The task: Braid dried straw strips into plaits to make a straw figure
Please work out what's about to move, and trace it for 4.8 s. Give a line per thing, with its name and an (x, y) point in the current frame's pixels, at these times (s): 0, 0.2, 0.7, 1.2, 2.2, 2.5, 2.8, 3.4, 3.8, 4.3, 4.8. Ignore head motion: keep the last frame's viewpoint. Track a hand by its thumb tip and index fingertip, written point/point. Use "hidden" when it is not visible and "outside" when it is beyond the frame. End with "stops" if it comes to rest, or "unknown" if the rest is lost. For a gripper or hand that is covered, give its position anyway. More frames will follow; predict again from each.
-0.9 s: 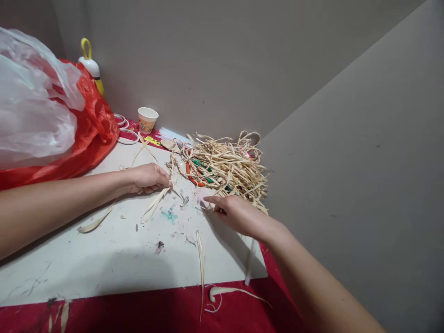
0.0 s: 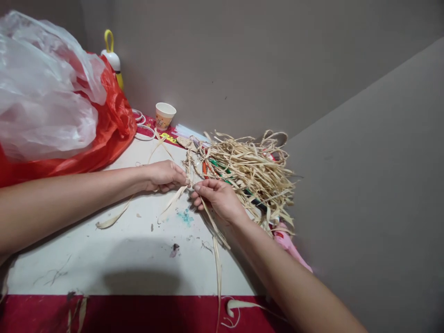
thin straw strip: (212, 220) (212, 217) (211, 216) (209, 211) (220, 218) (216, 219) (210, 220) hidden hidden hidden hidden
left hand: (191, 185)/(180, 183) (192, 184)/(181, 183) (192, 184)/(182, 184) (194, 183)/(184, 187) (190, 184)/(184, 186) (190, 182)/(185, 186) (189, 184)/(182, 186) (188, 189)/(189, 196) (188, 200)/(190, 203) (181, 165)/(180, 170) (189, 184)/(188, 190)

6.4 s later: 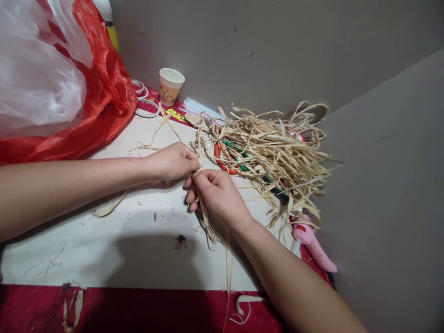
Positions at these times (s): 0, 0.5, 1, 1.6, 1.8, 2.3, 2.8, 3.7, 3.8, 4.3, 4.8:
left hand: (198, 170)/(191, 177) (203, 169)/(203, 174) (205, 167)/(201, 173) (196, 173)/(195, 181) (196, 175)/(191, 182) (197, 191)/(201, 195) (192, 155)/(196, 158) (199, 172)/(200, 182) (199, 174)/(198, 181) (195, 173)/(192, 179) (200, 173)/(193, 177)
right hand: (193, 179)/(188, 187) (177, 196)/(186, 210) (201, 158)/(201, 172) (199, 172)/(212, 180) (197, 173)/(202, 181) (194, 172)/(210, 185) (198, 169)/(199, 175) (199, 173)/(201, 185) (198, 176)/(201, 186) (203, 176)/(214, 187) (197, 184)/(196, 198)

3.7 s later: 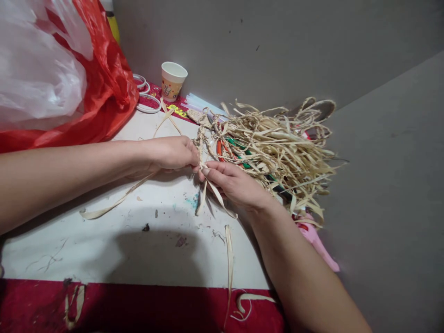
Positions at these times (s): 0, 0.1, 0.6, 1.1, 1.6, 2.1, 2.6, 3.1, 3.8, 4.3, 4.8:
left hand: (201, 168)/(202, 178) (201, 171)/(200, 177) (197, 169)/(194, 176) (202, 169)/(195, 173) (203, 169)/(195, 167) (204, 170)/(197, 172) (194, 173)/(190, 179) (200, 188)/(208, 190) (193, 170)/(196, 172) (198, 170)/(197, 180) (202, 175)/(198, 184)
right hand: (201, 170)/(202, 182) (200, 172)/(202, 182) (205, 173)/(216, 184) (199, 181)/(197, 195) (211, 169)/(218, 196) (201, 166)/(208, 180) (201, 174)/(212, 183) (197, 172)/(216, 182) (202, 168)/(210, 175) (200, 170)/(204, 179) (197, 177)/(197, 184)

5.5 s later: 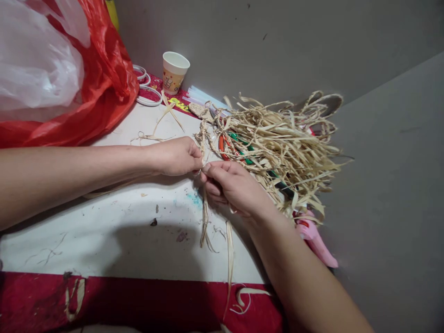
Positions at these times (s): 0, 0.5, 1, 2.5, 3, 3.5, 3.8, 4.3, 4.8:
braided straw plait: (203, 158) (205, 158) (206, 156) (207, 151) (201, 156) (208, 174) (206, 156) stops
left hand: (200, 170)/(197, 178) (204, 172)/(199, 177) (209, 169)/(203, 170) (201, 172)/(195, 179) (190, 190)/(194, 194) (208, 157)/(207, 159) (206, 169)/(204, 176) (207, 169)/(202, 179) (202, 170)/(204, 182)
right hand: (203, 170)/(205, 182) (196, 183)/(197, 188) (233, 142)/(230, 162) (202, 170)/(219, 182) (198, 174)/(215, 183) (204, 165)/(208, 176) (203, 166)/(205, 177) (202, 166)/(204, 180) (202, 168)/(205, 182)

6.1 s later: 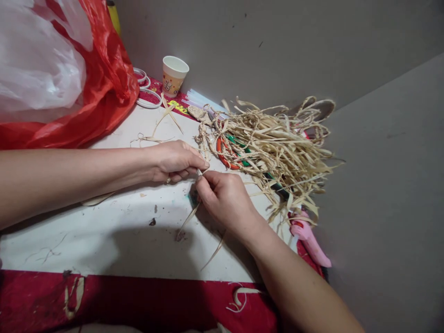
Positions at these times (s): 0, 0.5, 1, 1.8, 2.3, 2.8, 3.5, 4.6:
long straw strip: (216, 250) (216, 250) (216, 250) (216, 250) (216, 250) (216, 250) (213, 245) (214, 196)
curled straw strip: (250, 290) (250, 290) (250, 290) (250, 290) outside (243, 224) hidden hidden
left hand: (208, 169)/(194, 166) (205, 175)/(202, 178) (205, 175)/(203, 177) (206, 176)/(203, 180) (208, 178)/(203, 181) (207, 179)/(199, 180) (206, 179)/(200, 180) (207, 174)/(199, 177)
right hand: (200, 181)/(205, 198) (190, 194)/(193, 205) (224, 129)/(227, 148) (289, 286)/(300, 295) outside (285, 221)/(290, 206) (224, 251)/(216, 252) (211, 178)/(211, 183)

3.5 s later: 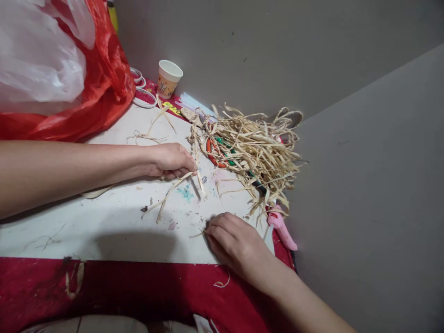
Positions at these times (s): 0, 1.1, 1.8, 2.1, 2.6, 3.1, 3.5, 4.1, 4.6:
long straw strip: (203, 231) (205, 189) (207, 202) (207, 201) (214, 203) (218, 206) (214, 206) (200, 203) (200, 203)
left hand: (198, 174)/(193, 174) (199, 170)/(193, 172) (198, 171)/(195, 176) (196, 170)/(192, 176) (197, 170)/(194, 177) (197, 169)/(194, 178) (194, 170)/(188, 175) (187, 175)/(185, 185) (194, 188)/(193, 196)
right hand: (213, 237)/(206, 238) (202, 173)/(203, 178) (198, 176)/(201, 178) (199, 172)/(200, 177) (197, 175)/(198, 171) (196, 171)/(203, 186) (194, 172)/(206, 182) (191, 173)/(197, 184) (192, 169)/(205, 185)

